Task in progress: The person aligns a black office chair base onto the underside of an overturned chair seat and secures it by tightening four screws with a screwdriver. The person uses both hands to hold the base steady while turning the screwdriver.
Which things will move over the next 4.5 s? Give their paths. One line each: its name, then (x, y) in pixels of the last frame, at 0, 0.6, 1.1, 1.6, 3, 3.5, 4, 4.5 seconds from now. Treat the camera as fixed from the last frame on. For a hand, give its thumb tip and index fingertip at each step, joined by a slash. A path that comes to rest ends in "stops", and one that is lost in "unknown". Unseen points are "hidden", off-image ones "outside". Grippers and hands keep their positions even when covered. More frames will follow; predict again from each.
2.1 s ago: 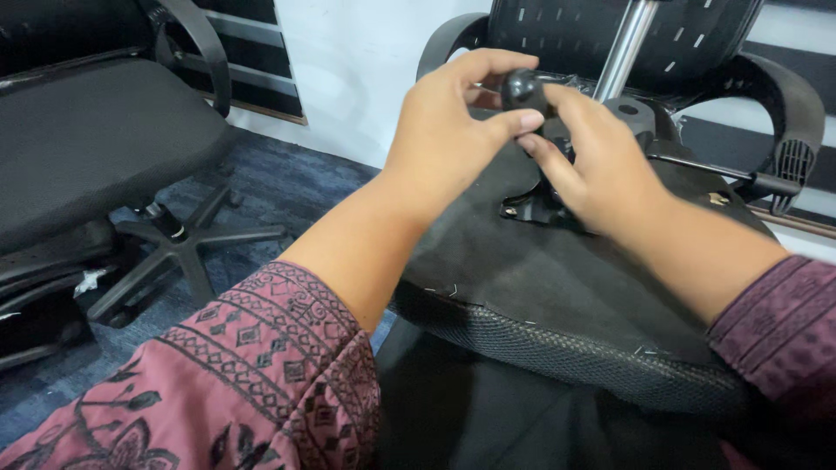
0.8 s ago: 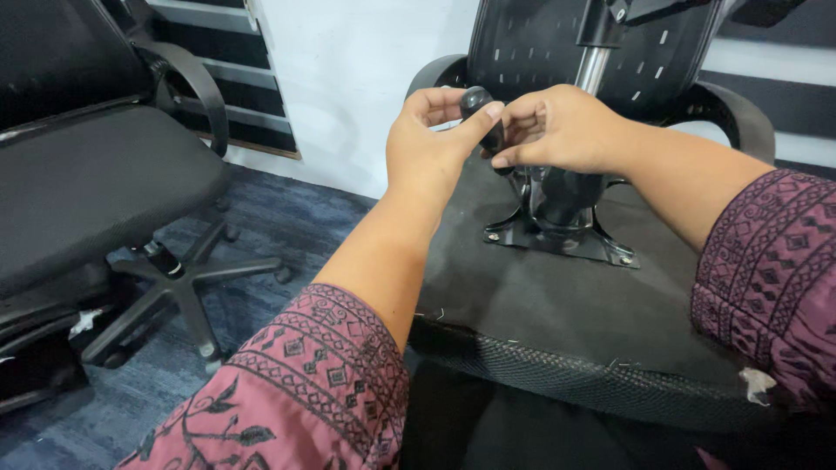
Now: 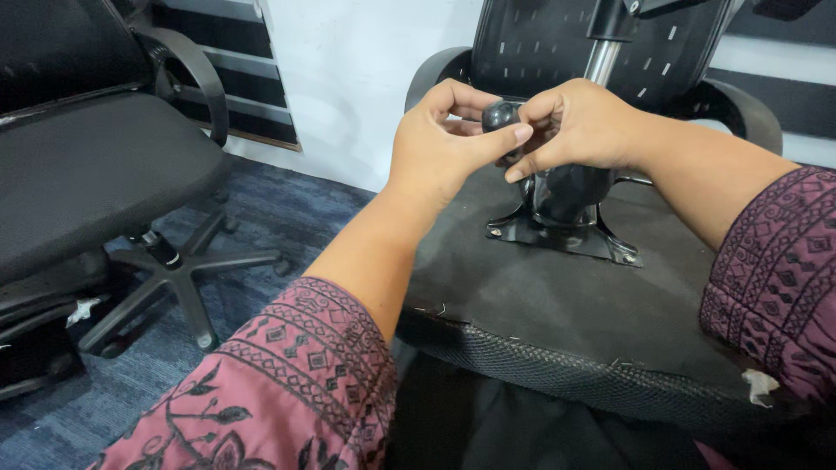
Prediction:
black-handled screwdriver: (506, 133) (526, 118) (518, 137) (500, 138) (501, 135) (502, 118) (483, 88) (513, 100)
left hand: (524, 133)/(499, 111) (537, 133)/(541, 81) (537, 153)/(536, 111) (520, 135)/(505, 113) (490, 80)/(500, 71) (517, 135)/(511, 97) (466, 54)/(454, 30) (511, 97)/(503, 55)
right hand: (518, 177)/(509, 155) (522, 171)/(507, 139) (518, 186)/(506, 148) (509, 172)/(499, 151) (501, 178)/(504, 157) (509, 163)/(512, 141) (564, 83)/(546, 53) (524, 136)/(514, 110)

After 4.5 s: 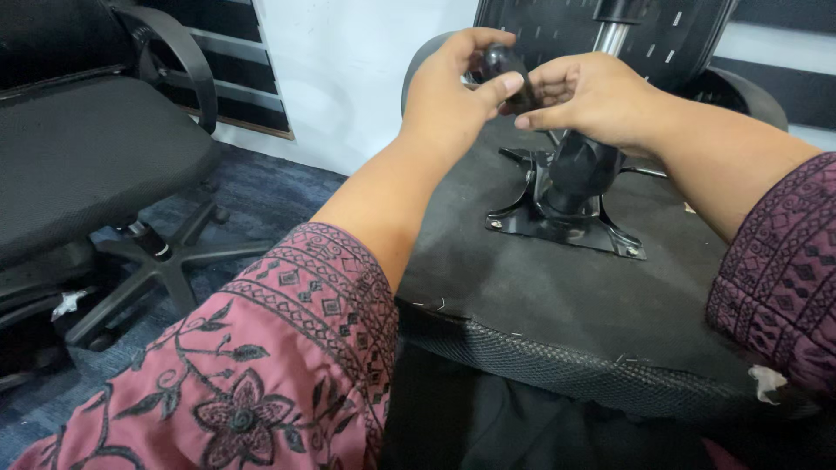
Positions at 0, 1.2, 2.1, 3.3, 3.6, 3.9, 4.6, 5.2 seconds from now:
black-handled screwdriver: (515, 89) (541, 75) (514, 118) (514, 106) (518, 92) (523, 85) (525, 105) (534, 102)
left hand: (513, 86)/(506, 43) (550, 73)/(549, 18) (509, 134)/(519, 105) (521, 108)/(507, 82) (522, 64)/(508, 26) (538, 40)/(505, 18) (531, 64)/(520, 29) (533, 69)/(531, 17)
right hand: (525, 126)/(515, 100) (535, 104)/(519, 72) (520, 146)/(524, 119) (519, 135)/(514, 95) (522, 104)/(508, 75) (529, 88)/(521, 75) (522, 115)/(514, 93) (531, 117)/(517, 90)

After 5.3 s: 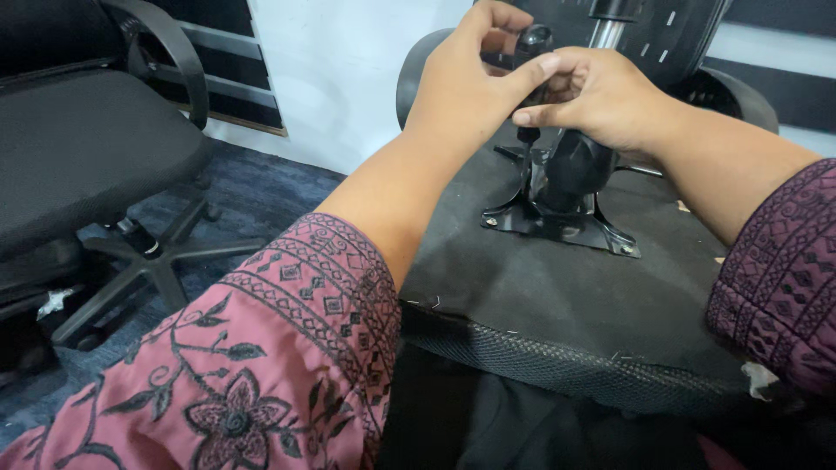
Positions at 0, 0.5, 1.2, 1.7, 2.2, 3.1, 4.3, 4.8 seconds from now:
left hand: (544, 70)/(518, 28) (549, 68)/(531, 31) (550, 87)/(525, 50) (551, 94)/(532, 48) (551, 68)/(528, 25) (534, 63)/(527, 33) (526, 58)/(526, 4) (546, 63)/(528, 19)
right hand: (527, 120)/(517, 96) (526, 117)/(516, 94) (510, 117)/(528, 109) (529, 126)/(518, 95) (523, 109)/(510, 93) (516, 116)/(500, 92) (518, 115)/(504, 96) (519, 122)/(510, 91)

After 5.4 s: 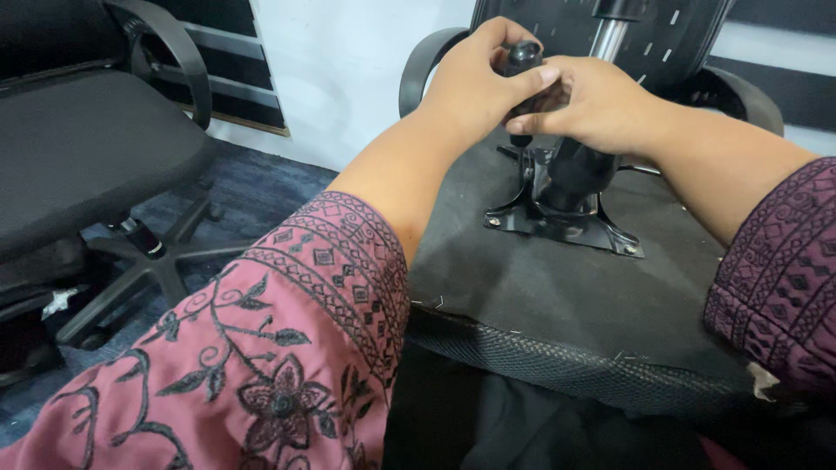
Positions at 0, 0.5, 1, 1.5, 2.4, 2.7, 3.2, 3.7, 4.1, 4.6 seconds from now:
black-handled screwdriver: (521, 107) (506, 116) (499, 126) (514, 111) (518, 166) (515, 151) (511, 129) (511, 124) (521, 127) (524, 122)
left hand: (547, 78)/(523, 55) (534, 117)/(497, 104) (508, 144)/(505, 99) (526, 123)/(513, 91) (542, 131)/(545, 112) (555, 148)/(502, 135) (526, 122)/(514, 64) (510, 99)/(500, 65) (531, 106)/(506, 83) (521, 91)/(531, 52)
right hand: (517, 130)/(520, 105) (519, 164)/(517, 143) (512, 169)/(508, 146) (521, 148)/(510, 112) (526, 184)/(530, 145) (523, 195)/(533, 130) (513, 202)/(531, 152) (505, 224)/(504, 149) (504, 223)/(503, 147) (503, 225)/(504, 139)

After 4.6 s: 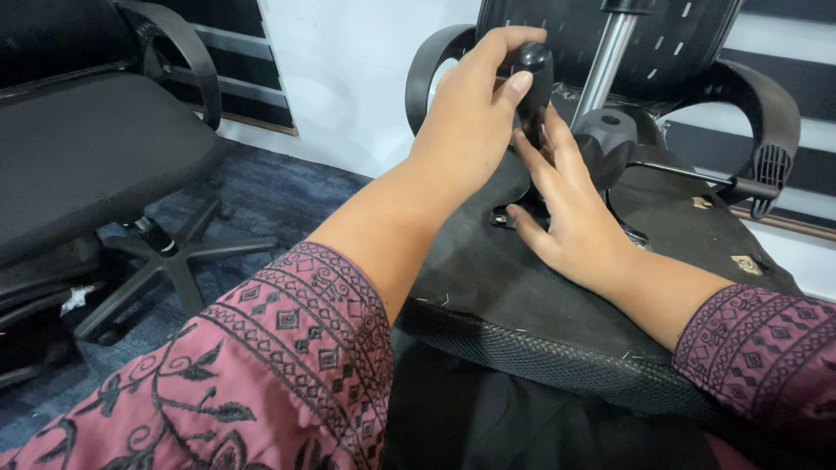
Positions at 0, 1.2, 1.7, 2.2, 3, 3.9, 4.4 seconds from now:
black-handled screwdriver: (532, 111) (520, 108) (523, 94) (518, 93) (505, 81) (501, 95) (488, 112)
left hand: (529, 79)/(541, 37) (522, 85)/(505, 58) (517, 66)/(501, 37) (520, 38)/(492, 32) (532, 21)/(491, 15) (513, 36)/outside (492, 76)/(467, 24)
right hand: (509, 219)/(510, 130) (536, 125)/(549, 39) (530, 101)/(525, 49) (519, 89)/(504, 57) (510, 106)/(499, 97) (505, 119)/(495, 110) (504, 142)/(502, 135)

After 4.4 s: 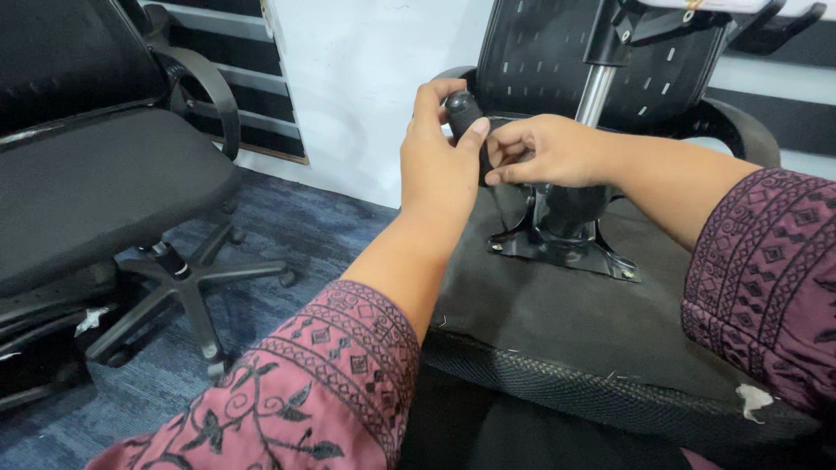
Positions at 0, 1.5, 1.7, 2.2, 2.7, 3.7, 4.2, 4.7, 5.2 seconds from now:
black-handled screwdriver: (479, 157) (492, 155) (490, 156) (489, 152) (479, 167) (484, 179) (492, 175) (470, 167) (463, 168)
left hand: (481, 128)/(458, 86) (498, 139)/(475, 112) (507, 132)/(489, 114) (489, 138)/(487, 104) (500, 161)/(481, 137) (488, 146)/(490, 110) (498, 154)/(494, 90) (491, 144)/(470, 93) (485, 138)/(455, 91)
right hand: (495, 182)/(494, 176) (495, 196)/(478, 175) (498, 198)/(491, 179) (494, 183)/(481, 169) (488, 193)/(484, 169) (488, 218)/(491, 218) (489, 218)/(494, 216) (482, 240)/(485, 220) (492, 249)/(495, 243)

